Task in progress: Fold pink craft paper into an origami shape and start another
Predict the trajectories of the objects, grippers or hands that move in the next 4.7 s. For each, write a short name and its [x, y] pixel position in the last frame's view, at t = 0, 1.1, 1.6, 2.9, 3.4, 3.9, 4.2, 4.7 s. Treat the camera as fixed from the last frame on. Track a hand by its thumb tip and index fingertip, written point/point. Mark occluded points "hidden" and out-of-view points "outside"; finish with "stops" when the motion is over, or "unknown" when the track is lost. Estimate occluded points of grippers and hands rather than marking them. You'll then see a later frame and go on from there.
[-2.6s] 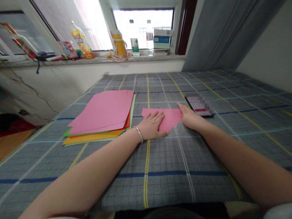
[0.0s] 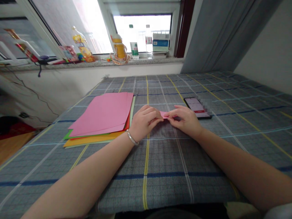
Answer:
folded pink origami paper: [164, 115] [159, 106] [162, 110] [161, 110] [156, 107] [155, 111] [155, 111] [163, 129]
left hand: [164, 119]/[162, 121] [143, 105]/[142, 107] [157, 117]/[157, 117] [155, 117]/[154, 119] [145, 110]/[145, 112] [140, 111]/[142, 110] [141, 112]/[143, 112] [149, 117]/[157, 114]
right hand: [169, 118]/[166, 119] [178, 111]/[176, 111] [170, 117]/[170, 118] [172, 116]/[170, 117] [179, 113]/[178, 114] [180, 113]/[176, 111] [177, 115]/[172, 110] [179, 111]/[172, 108]

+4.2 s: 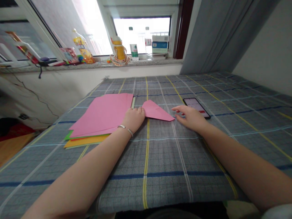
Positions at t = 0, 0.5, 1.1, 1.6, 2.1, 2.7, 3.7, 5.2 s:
folded pink origami paper: [155, 111] [162, 130] [159, 133] [164, 128] stops
left hand: [141, 113]/[143, 112] [149, 117]/[157, 115] [151, 119]/[158, 117] [158, 126]/[161, 119] [162, 131]/[164, 119] [163, 140]/[165, 128] [160, 129]/[157, 130] [162, 127]/[166, 126]
right hand: [177, 115]/[171, 110] [178, 112]/[171, 108] [170, 118]/[172, 120] [177, 118]/[179, 122] [167, 127]/[162, 118] [170, 143]/[162, 127] [171, 126]/[173, 129] [167, 122]/[170, 122]

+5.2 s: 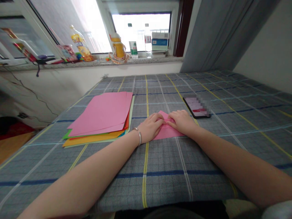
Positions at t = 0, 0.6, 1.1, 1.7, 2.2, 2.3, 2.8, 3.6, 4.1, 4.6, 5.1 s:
left hand: [161, 126]/[166, 125] [166, 136]/[172, 125] [167, 137]/[172, 125] [168, 138]/[175, 128] [167, 138]/[175, 127] [167, 138]/[174, 127] [167, 138]/[172, 122] [167, 135]/[170, 123] [166, 125]/[164, 115] [164, 127]/[161, 112] [154, 129]/[155, 114]
right hand: [167, 121]/[170, 121] [183, 118]/[180, 113] [185, 123]/[181, 117] [189, 126]/[191, 127] [188, 117]/[186, 119] [182, 113]/[180, 114] [171, 119]/[173, 120] [173, 119]/[171, 119] [165, 126]/[169, 120] [172, 127]/[174, 117] [180, 126]/[182, 119]

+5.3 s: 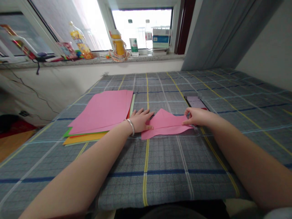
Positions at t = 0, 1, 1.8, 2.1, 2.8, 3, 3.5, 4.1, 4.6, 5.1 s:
folded pink origami paper: [166, 123] [165, 125] [167, 118] [169, 113] [153, 100] [148, 97] [158, 107] [164, 119] [165, 123] [164, 124]
left hand: [153, 128]/[154, 113] [142, 126]/[153, 118] [157, 119]/[158, 108] [166, 129]/[167, 109] [150, 104]/[151, 103] [149, 102]/[149, 101] [142, 96]/[148, 98] [149, 111]/[147, 109] [149, 120]/[150, 118] [159, 125]/[165, 123]
right hand: [183, 125]/[185, 118] [189, 120]/[186, 120] [177, 113]/[179, 116] [175, 111]/[174, 111] [168, 118]/[169, 112] [168, 113]/[169, 109] [173, 111]/[171, 110] [178, 116]/[174, 118] [178, 117]/[177, 117] [170, 125]/[164, 122]

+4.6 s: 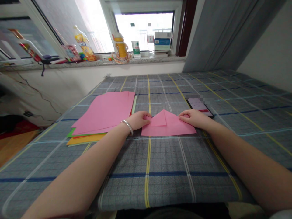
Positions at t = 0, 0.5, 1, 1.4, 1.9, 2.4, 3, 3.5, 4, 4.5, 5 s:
folded pink origami paper: [167, 125] [166, 125] [166, 125] [166, 124] [165, 120] [165, 120] [163, 120] [164, 120] [163, 120] [165, 120] [167, 120]
left hand: [151, 122]/[152, 120] [161, 127]/[167, 125] [164, 140]/[168, 123] [164, 135]/[167, 126] [162, 125]/[158, 127] [158, 124]/[156, 121] [155, 129]/[151, 121] [145, 126]/[143, 125] [144, 123]/[146, 121] [166, 128]/[169, 117] [168, 132]/[171, 120]
right hand: [180, 118]/[178, 119] [172, 126]/[166, 124] [173, 140]/[165, 124] [173, 139]/[166, 129] [173, 124]/[174, 126] [170, 121]/[172, 121] [171, 121]/[172, 120] [171, 121]/[172, 120] [171, 121]/[172, 120] [172, 120]/[173, 119] [184, 122]/[181, 116]

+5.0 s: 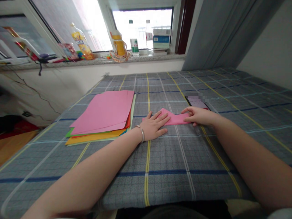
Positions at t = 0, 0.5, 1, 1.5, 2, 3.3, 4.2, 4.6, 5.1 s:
left hand: [167, 131]/[171, 118] [167, 132]/[172, 119] [167, 132]/[173, 121] [167, 132]/[174, 123] [167, 134]/[174, 124] [167, 134]/[171, 124] [165, 124]/[168, 118] [164, 124]/[163, 111] [147, 125]/[154, 115]
right hand: [183, 120]/[181, 115] [183, 120]/[187, 118] [185, 123]/[193, 124] [187, 124]/[193, 125] [187, 124]/[192, 124] [183, 125]/[184, 116] [168, 122]/[171, 124] [166, 124]/[171, 122] [170, 126]/[172, 121]

